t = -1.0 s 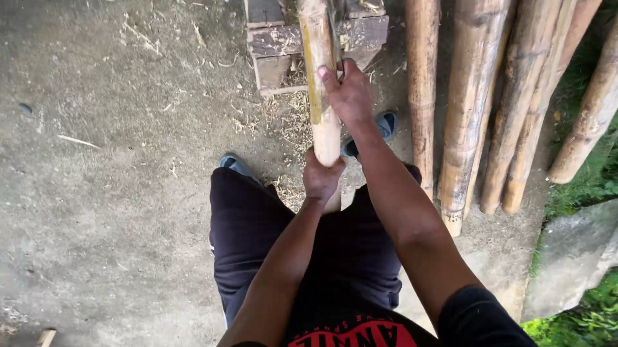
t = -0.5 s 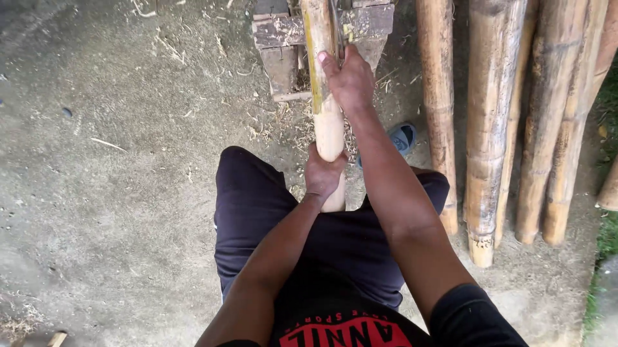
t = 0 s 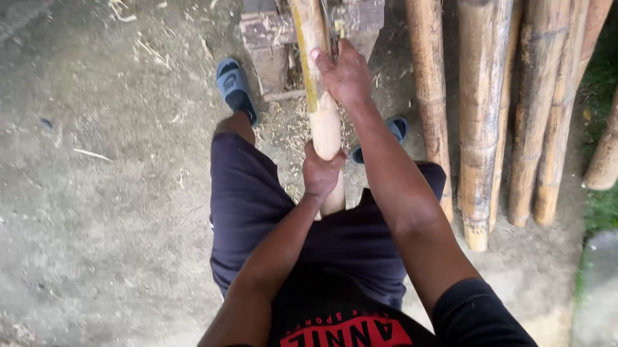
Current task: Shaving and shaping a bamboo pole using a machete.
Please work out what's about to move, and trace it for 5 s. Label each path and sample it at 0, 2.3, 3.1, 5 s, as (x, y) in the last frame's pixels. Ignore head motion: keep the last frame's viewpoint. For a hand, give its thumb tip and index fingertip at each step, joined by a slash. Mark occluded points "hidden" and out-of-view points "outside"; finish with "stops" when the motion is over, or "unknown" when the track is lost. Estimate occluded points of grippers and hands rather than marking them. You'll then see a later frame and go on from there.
machete with dark handle: (327, 27) (319, 40) (326, 120) hidden
partly shaved bamboo pole: (322, 98) (311, 83) stops
right hand: (319, 47)/(335, 51) (329, 44)/(345, 50) (341, 124)/(359, 131) unknown

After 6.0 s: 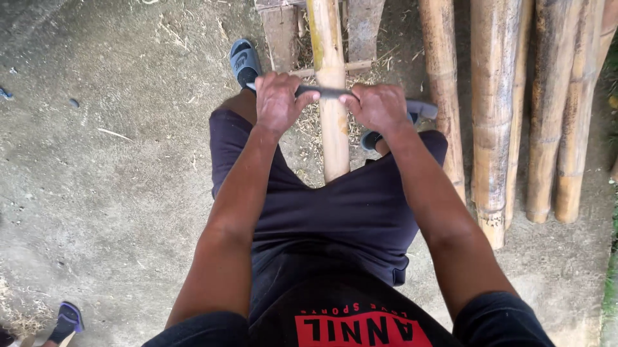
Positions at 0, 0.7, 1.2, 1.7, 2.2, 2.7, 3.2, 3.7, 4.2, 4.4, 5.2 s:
machete with dark handle: (340, 94) hidden hidden (349, 27) (350, 67) (349, 72) (349, 77) (347, 86) (346, 95) (344, 19) (350, 7)

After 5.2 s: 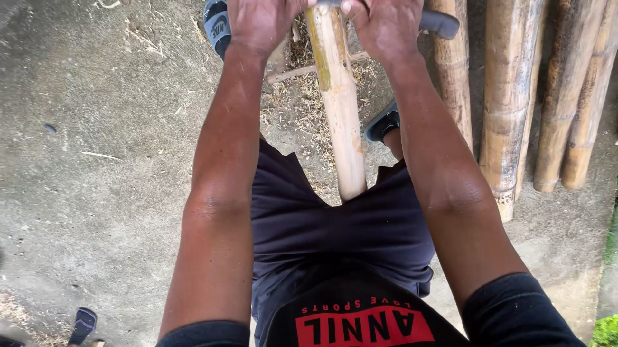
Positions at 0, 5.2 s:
machete with dark handle: (338, 3) (342, 65)
right hand: outside (351, 62)/(360, 68)

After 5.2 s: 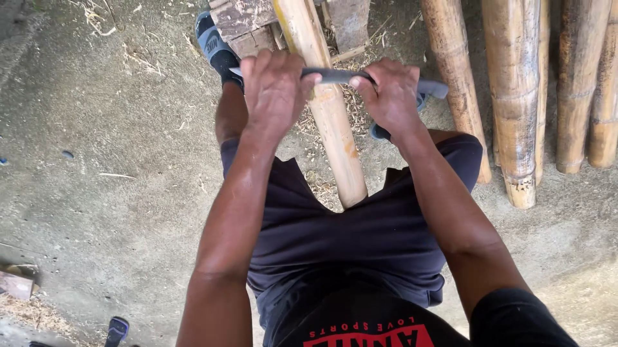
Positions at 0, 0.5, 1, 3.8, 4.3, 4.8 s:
machete with dark handle: (343, 76) (340, 70) (336, 64) (345, 38) (339, 29) (334, 21)

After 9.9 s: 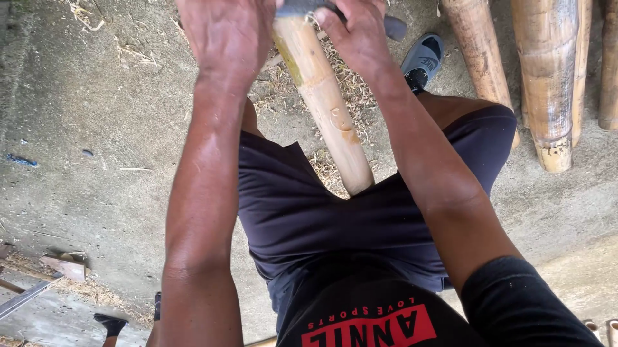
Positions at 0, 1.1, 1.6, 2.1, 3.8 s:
machete with dark handle: (307, 6) (314, 20) (326, 64) (322, 12) hidden
right hand: (321, 13)/(329, 7) (345, 38)/(353, 45) (332, 56)/(348, 53) (350, 11)/(361, 25) unknown

